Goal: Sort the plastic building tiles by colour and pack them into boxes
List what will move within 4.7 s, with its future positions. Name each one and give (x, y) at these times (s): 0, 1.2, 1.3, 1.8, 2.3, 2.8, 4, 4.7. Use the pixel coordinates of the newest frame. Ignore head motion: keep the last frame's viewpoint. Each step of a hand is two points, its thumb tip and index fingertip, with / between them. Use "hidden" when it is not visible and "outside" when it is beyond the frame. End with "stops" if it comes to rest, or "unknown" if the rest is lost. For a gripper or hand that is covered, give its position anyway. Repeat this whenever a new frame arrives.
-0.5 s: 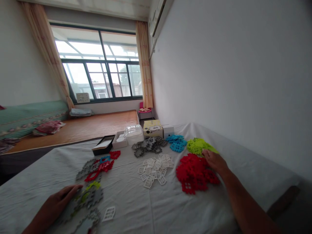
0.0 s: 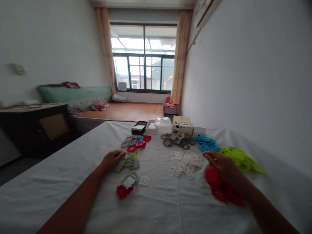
solid grey square tile: (129, 182) (128, 185) (131, 185) (158, 154) hidden hidden hidden hidden
grey frame tile: (132, 178) (132, 178) (132, 178) (132, 178) (132, 178) (134, 171) hidden hidden
solid red square tile: (123, 191) (123, 191) (123, 191) (123, 191) (123, 191) (123, 191) (120, 190) (211, 158)
right hand: (207, 158)/(204, 157) (134, 193)/(127, 185) (134, 191)/(129, 188) (160, 152)/(160, 149) (154, 148)/(153, 146) (138, 172)/(136, 173) (121, 191)/(110, 194) (208, 154)/(209, 157)

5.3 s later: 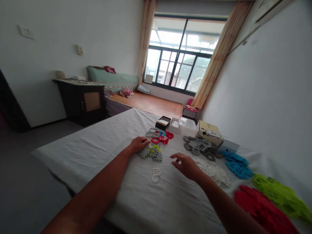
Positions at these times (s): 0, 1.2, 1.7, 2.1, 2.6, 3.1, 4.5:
grey frame tile: (153, 152) (187, 142) hidden hidden hidden hidden hidden
right hand: (174, 163)/(171, 158) (186, 140)/(188, 136) (157, 176)/(152, 174) (192, 158)/(189, 159) (155, 189)/(150, 179) (183, 163)/(178, 163) (178, 146)/(176, 143)

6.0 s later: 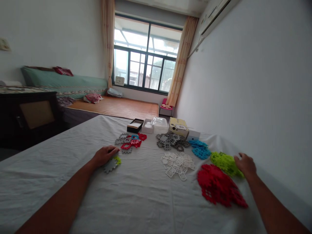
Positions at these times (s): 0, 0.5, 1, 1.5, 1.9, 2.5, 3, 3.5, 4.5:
lime green frame tile: (117, 161) (117, 161) (113, 166) (111, 167) (132, 164) (201, 143) (213, 154) hidden hidden
right hand: (236, 154)/(238, 152) (128, 172)/(122, 168) (124, 172)/(118, 164) (124, 174)/(108, 166) (137, 171)/(132, 161) (196, 146)/(195, 142) (212, 153)/(210, 151) (136, 180)/(132, 168) (134, 174)/(130, 166)

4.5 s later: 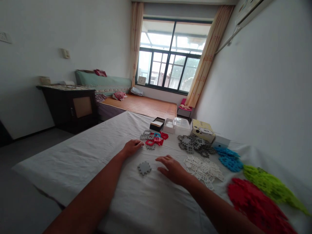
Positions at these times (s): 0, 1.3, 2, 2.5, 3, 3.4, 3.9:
blue frame tile: (157, 135) (157, 135) (155, 151) (159, 155) (156, 159) stops
grey window tile: hidden hidden hidden (139, 160) (138, 170) stops
red frame tile: hidden hidden hidden (145, 154) (143, 163) stops
red frame tile: hidden hidden (150, 164) (154, 177) stops
red gear-shaped tile: hidden hidden (158, 165) (161, 176) stops
left hand: (143, 143)/(143, 146) (141, 141)/(143, 143) (139, 140)/(141, 138) (145, 144)/(147, 147) (149, 147)/(148, 147) (140, 137)/(141, 139) (141, 138)/(142, 141)

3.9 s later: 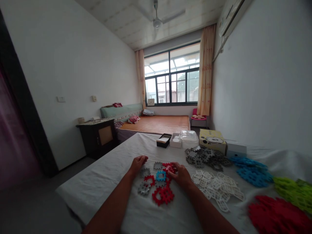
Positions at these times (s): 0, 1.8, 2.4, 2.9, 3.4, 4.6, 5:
red triangle tile: hidden (170, 171) (169, 171) (173, 169) (308, 218) hidden hidden
red triangle tile: hidden (166, 179) (166, 179) (166, 179) (166, 179) (174, 175) (205, 174)
left hand: (146, 156)/(149, 158) (152, 158)/(154, 161) stops

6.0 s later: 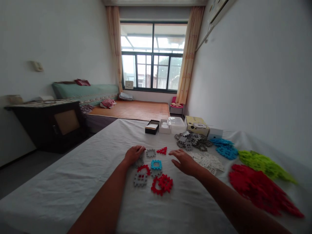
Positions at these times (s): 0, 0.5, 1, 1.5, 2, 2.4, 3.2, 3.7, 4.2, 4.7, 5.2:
red frame tile: (158, 186) (158, 186) (158, 186) (158, 186) (158, 186) (158, 186) (158, 186) (169, 183) (174, 171) (241, 166) (261, 173)
red gear-shaped tile: (166, 183) (166, 183) (166, 183) (166, 183) (166, 179) (175, 173) (265, 176) hidden hidden hidden hidden
red triangle tile: (162, 151) (165, 155) (210, 162) (254, 168) hidden hidden hidden hidden hidden hidden hidden
right hand: (173, 160)/(168, 155) (165, 158)/(166, 155) (211, 167)/(209, 161) (243, 166)/(243, 161) (166, 188)/(160, 176) (175, 179)/(168, 169) (261, 175)/(261, 169) (172, 186)/(166, 172) (174, 176)/(170, 168) (232, 166)/(229, 157) (255, 172)/(256, 163)

